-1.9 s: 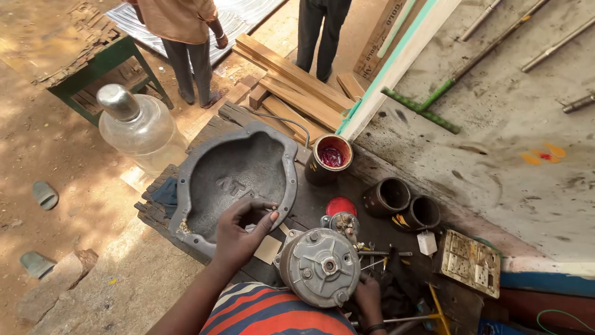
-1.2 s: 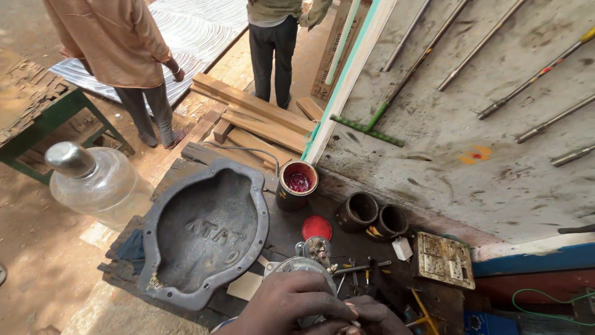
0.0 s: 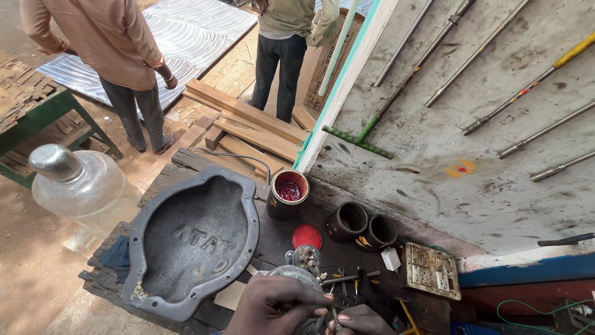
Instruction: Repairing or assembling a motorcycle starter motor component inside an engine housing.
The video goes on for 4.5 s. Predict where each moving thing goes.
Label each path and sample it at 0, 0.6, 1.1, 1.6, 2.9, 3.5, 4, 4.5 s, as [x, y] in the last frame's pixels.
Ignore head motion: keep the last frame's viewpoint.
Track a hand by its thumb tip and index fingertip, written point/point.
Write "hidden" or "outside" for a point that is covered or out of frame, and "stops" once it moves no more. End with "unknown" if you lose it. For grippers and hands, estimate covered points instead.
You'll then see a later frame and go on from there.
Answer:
grey metal starter motor: [296, 277] [296, 277] [296, 277] [284, 288] [270, 297] [275, 296] [280, 299] [286, 300]
long thin bolt: [335, 315] [332, 323] [330, 321] [333, 299] [309, 282] stops
left hand: [315, 309]/[327, 299] [314, 315]/[327, 310] [322, 325]/[320, 303] [292, 284]/[291, 265] [286, 278]/[289, 267] [287, 281]/[290, 269] [288, 281]/[290, 270] [290, 284]/[291, 275]
right hand: outside/[344, 316] [336, 327]/[342, 315] outside/[335, 323] [338, 298]/[335, 292] [305, 292]/[309, 286] [304, 291]/[308, 289] [309, 297]/[310, 288] [306, 294]/[312, 285]

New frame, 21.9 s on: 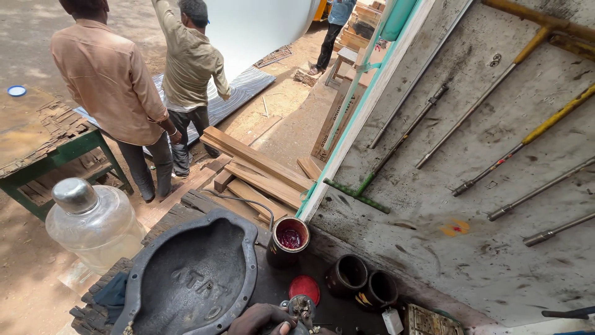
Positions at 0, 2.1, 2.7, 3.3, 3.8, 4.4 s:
grey metal starter motor: [296, 321] [294, 331] [298, 330] [297, 325] [296, 328] outside
left hand: [289, 324]/[286, 319] outside/[293, 331] outside/[298, 312] outside outside outside/[309, 334]

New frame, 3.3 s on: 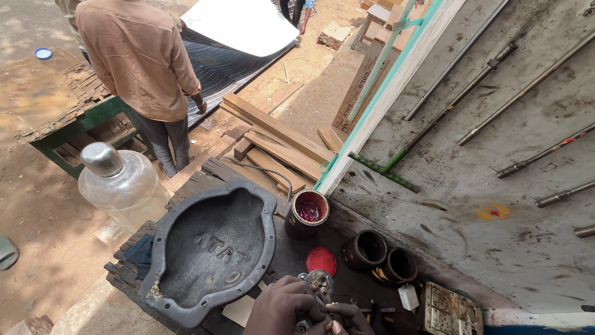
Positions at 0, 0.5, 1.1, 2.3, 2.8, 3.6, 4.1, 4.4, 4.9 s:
grey metal starter motor: [311, 305] [311, 308] [309, 327] [324, 331] [316, 324] [308, 326] [308, 329] [316, 332] [314, 332]
L-shaped steel socket wrench: [370, 310] [370, 310] [370, 310] [370, 310] [370, 310] [349, 327] outside outside outside
left hand: [333, 325]/[313, 319] [329, 322]/[316, 316] [323, 331]/[324, 318] [337, 321]/[319, 316] [331, 318]/[315, 310] [322, 318]/[308, 308] [316, 304]/[309, 299] [330, 333]/[328, 323] [334, 326]/[323, 318]
right hand: [336, 320]/[331, 308] [338, 320]/[334, 306] [336, 319]/[333, 306] outside [316, 313]/[328, 311] [336, 330]/[331, 332] outside outside outside/[352, 329]

